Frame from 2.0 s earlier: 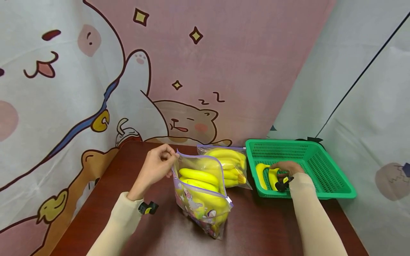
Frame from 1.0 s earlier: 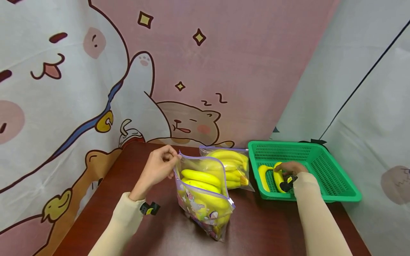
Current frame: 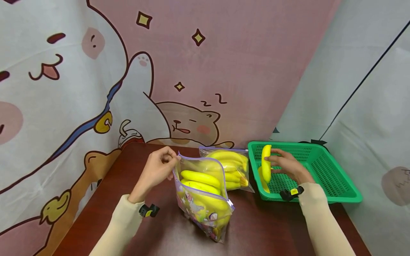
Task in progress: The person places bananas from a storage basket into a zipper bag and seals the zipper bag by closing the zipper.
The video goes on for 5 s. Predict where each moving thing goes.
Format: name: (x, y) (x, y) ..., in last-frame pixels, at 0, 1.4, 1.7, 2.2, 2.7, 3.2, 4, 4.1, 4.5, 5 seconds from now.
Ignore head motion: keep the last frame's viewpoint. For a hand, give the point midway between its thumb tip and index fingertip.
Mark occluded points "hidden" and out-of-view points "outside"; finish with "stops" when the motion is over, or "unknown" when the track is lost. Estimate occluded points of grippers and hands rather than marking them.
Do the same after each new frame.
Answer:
yellow banana: (266, 164) (216, 158) (205, 167) (202, 186) (201, 186) hidden hidden hidden hidden hidden
right hand: (271, 154) (219, 146) (207, 154) (204, 174) (218, 158) (249, 135) (269, 146) (268, 148) (271, 160) (266, 169)

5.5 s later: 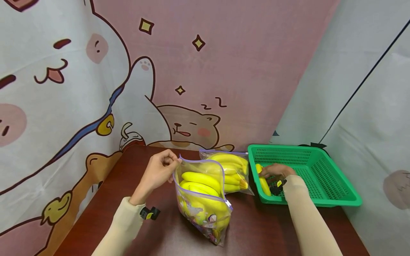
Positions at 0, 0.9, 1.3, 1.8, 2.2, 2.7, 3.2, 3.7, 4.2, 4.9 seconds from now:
yellow banana: (263, 180) (264, 177) (262, 168) (257, 155) (246, 149) (221, 151) (200, 175) (199, 187) (200, 187) hidden
right hand: (264, 175) (266, 168) (266, 161) (262, 149) (251, 142) (224, 146) (203, 173) (206, 181) (224, 185) (232, 199)

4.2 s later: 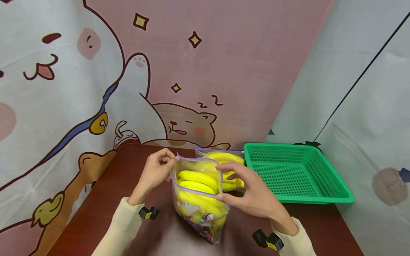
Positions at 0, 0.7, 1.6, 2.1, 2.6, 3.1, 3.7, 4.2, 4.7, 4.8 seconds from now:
cartoon-printed zipper bag: (200, 201) (199, 200) (205, 195) (202, 195) (203, 196) (204, 198) (204, 197) (205, 198) stops
left hand: (182, 161) (182, 157) (168, 169) (165, 168) (191, 162) (242, 178) (251, 181) (242, 180) (231, 177) (232, 177)
right hand: (221, 184) (229, 198) (254, 177) (248, 177) (247, 178) (247, 179) (249, 182) (248, 181) stops

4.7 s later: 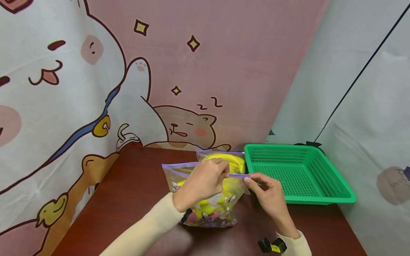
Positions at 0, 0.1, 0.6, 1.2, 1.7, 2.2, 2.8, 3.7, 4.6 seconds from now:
left hand: (230, 176) (231, 176) (234, 178) (230, 178) (222, 178) (211, 175) (197, 174) (180, 173) (173, 171)
right hand: (249, 179) (249, 178) (240, 180) (240, 179) (241, 179) (242, 178) (244, 180) (246, 181) (233, 189)

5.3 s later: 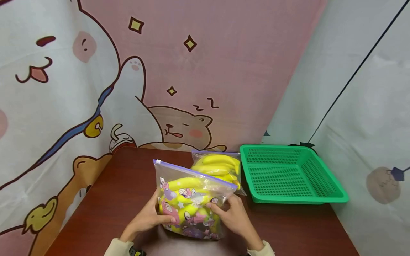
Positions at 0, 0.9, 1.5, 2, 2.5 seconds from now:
cartoon-printed zipper bag: (192, 202) (153, 185) (154, 168) (156, 166) (159, 170)
left hand: (175, 199) (140, 184) (143, 167) (149, 163) (154, 166)
right hand: (213, 199) (175, 179) (176, 166) (167, 169) (167, 172)

